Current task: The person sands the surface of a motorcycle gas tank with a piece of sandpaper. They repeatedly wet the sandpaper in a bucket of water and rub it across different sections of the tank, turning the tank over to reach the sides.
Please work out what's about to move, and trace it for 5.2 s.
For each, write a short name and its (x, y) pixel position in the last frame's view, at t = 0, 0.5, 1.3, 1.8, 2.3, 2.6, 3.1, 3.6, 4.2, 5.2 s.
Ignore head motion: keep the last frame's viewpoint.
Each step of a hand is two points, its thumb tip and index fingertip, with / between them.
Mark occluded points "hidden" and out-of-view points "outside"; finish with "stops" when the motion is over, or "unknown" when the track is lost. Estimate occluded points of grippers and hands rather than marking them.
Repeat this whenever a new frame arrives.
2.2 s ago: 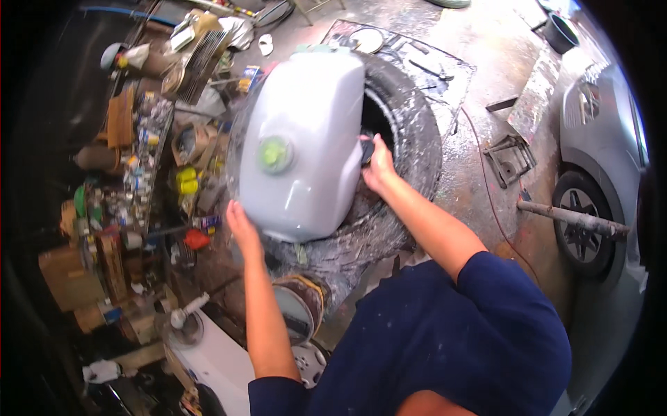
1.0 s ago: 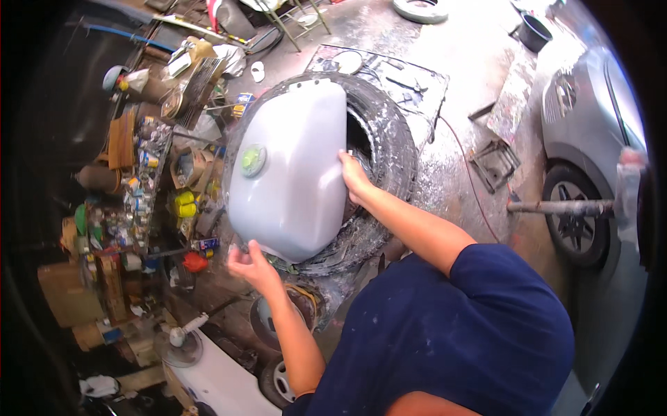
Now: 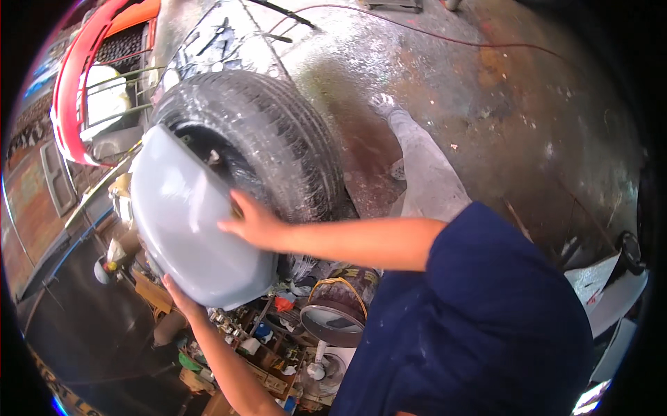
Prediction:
grey motorcycle gas tank: (198, 220) (200, 218) (196, 216) (211, 220) (205, 207) (191, 214) (191, 208) (190, 212) (189, 216) hidden
dark piece of sandpaper: (236, 208) (229, 190) (236, 191) (168, 114) (161, 125) (164, 191) (149, 139) (154, 147) (213, 175) (177, 148)
right hand: (218, 219)/(223, 196) (222, 188)/(219, 187) (230, 195)/(229, 188) (164, 113)/(161, 123) (155, 147)/(162, 128) (168, 219)/(165, 186) (151, 172)/(150, 157) (161, 186)/(155, 155) (204, 204)/(219, 169) (171, 167)/(182, 136)

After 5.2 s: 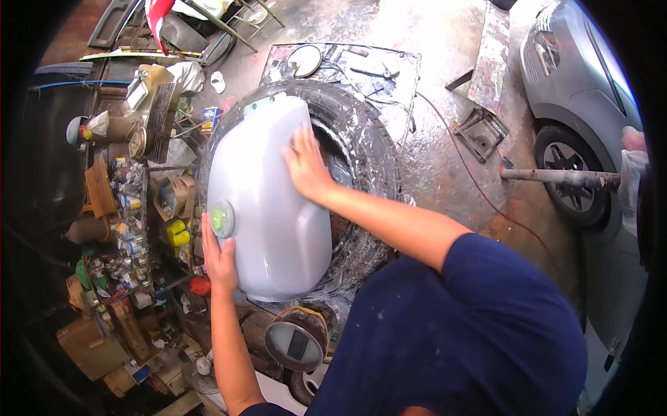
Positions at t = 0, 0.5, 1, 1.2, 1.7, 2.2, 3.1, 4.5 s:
dark piece of sandpaper: (298, 141) (294, 103) (281, 116) (275, 203) (273, 210) (302, 208) (323, 247) (285, 219)
right hand: (286, 154)/(305, 134) (275, 121)/(293, 102) (264, 118)/(288, 109) (256, 220)/(277, 187) (261, 236)/(277, 200) (287, 228)/(304, 194) (323, 249)/(322, 230) (275, 240)/(285, 204)

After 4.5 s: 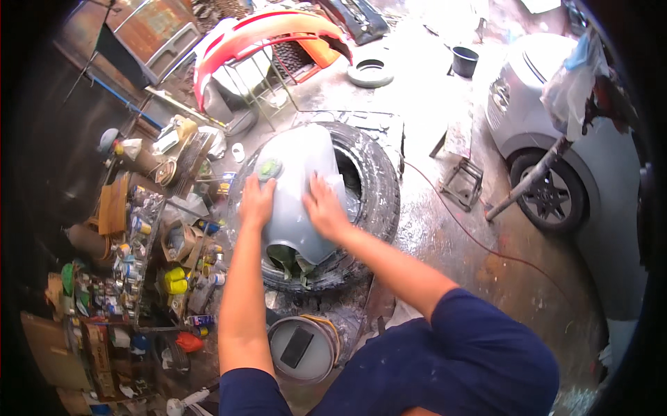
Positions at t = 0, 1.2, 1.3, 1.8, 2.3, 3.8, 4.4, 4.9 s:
grey motorcycle gas tank: (298, 192) (300, 203) (299, 203) (295, 201) (294, 203) (300, 210) (300, 215) (303, 216)
dark piece of sandpaper: (314, 187) (303, 147) (301, 146) (302, 147) (292, 171) (286, 168) (259, 161) (269, 151)
left hand: (272, 181)/(253, 174) (253, 193)/(244, 187) (251, 193)/(241, 189) (273, 208)/(253, 209) (269, 216)/(251, 212) (260, 215)/(244, 224) stops
right hand: (304, 201)/(314, 179) (311, 168)/(296, 152) (305, 164)/(294, 146) (301, 157)/(293, 142) (286, 185)/(285, 162) (303, 166)/(279, 170) (265, 164)/(257, 166) (274, 150)/(268, 154)

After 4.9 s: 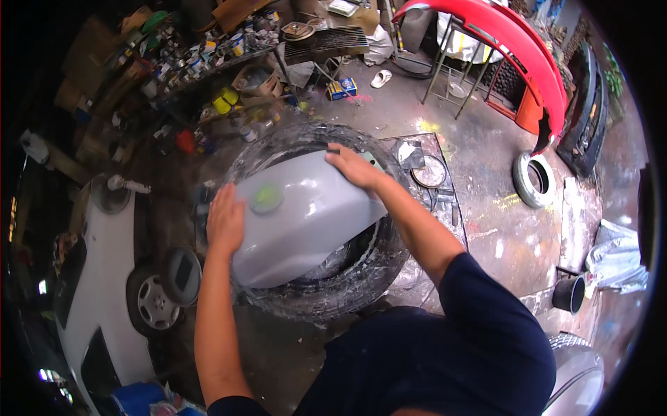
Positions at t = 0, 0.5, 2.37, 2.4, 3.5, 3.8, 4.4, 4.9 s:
grey motorcycle gas tank: (299, 216) (297, 217) (292, 208) (294, 210) (293, 213) (293, 213) (314, 198) (307, 196)
dark piece of sandpaper: (333, 151) (343, 145) (378, 200) (377, 200) (339, 277) (306, 304) (234, 276) (191, 255)
left hand: (240, 203)/(230, 186) (234, 203)/(227, 186) (230, 197)/(227, 187) (230, 198)/(226, 189) (328, 271)/(309, 239) (301, 310)/(309, 279) (204, 280)/(206, 275) (197, 258)/(192, 247)
right hand: (333, 160)/(335, 149) (341, 146)/(339, 148) (375, 206)/(384, 192) (376, 207)/(383, 194) (350, 273)/(339, 259) (312, 294)/(302, 288) (326, 143)/(332, 128) (319, 148)/(320, 139)

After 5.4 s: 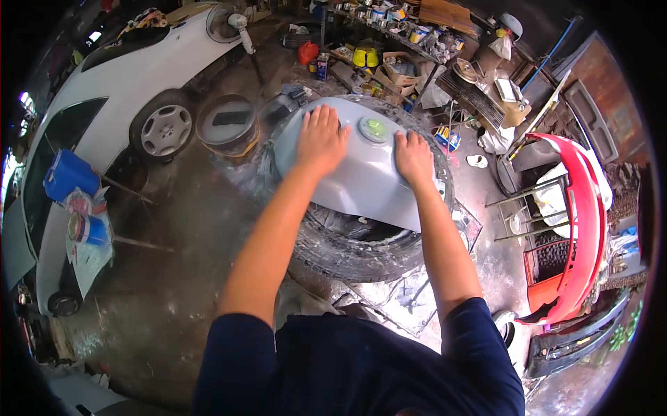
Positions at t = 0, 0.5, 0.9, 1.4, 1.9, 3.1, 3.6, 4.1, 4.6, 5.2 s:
grey motorcycle gas tank: (352, 163) (354, 162) (352, 160) (355, 161) (355, 167) (362, 161) (363, 159) (378, 155) (383, 150) (382, 150)
dark piece of sandpaper: (324, 116) (336, 123) (361, 160) (337, 133) (350, 116) (331, 161) (309, 186) (328, 199) (305, 186) (285, 151)
left hand: (349, 133)/(332, 111) (359, 142)/(348, 118) (381, 179)/(370, 152) (342, 150)/(350, 132) (349, 136)/(361, 119) (354, 157)/(318, 155) (332, 184)/(304, 181) (326, 190)/(322, 190) (303, 180)/(299, 180) (287, 157)/(279, 149)
right hand: (401, 134)/(413, 133) (398, 133)/(411, 132) (401, 134)/(412, 134) (401, 137)/(414, 135) (401, 138)/(414, 135) (409, 135)/(420, 130) (409, 133)/(420, 131) (418, 129)/(422, 125) stops

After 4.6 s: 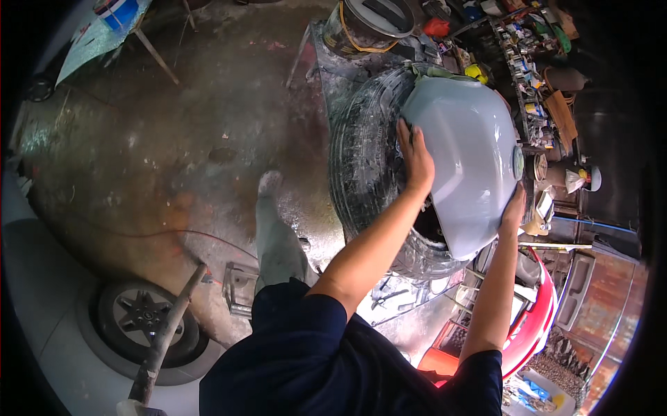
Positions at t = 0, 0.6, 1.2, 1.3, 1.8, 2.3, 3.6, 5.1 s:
grey motorcycle gas tank: (461, 161) (462, 161) (459, 163) (462, 164) (455, 165) (457, 176) (454, 171) (455, 154)
dark piece of sandpaper: (406, 132) (425, 90) (447, 93) (444, 97) (492, 113) (468, 106) (493, 119) (505, 117)
left hand: (416, 128)/(400, 121) (427, 97)/(416, 80) (452, 112)/(450, 85) (446, 116)/(446, 88) (487, 134)/(499, 115) (457, 127)/(476, 107) (489, 140)/(502, 118) (497, 136)/(506, 123)
right hand: (521, 184)/(518, 181) (517, 184)/(515, 180) (517, 187)/(516, 183) (517, 189)/(516, 186) (514, 195)/(516, 197) (513, 208)/(515, 207) (512, 204)/(516, 207) (508, 184)/(515, 198)

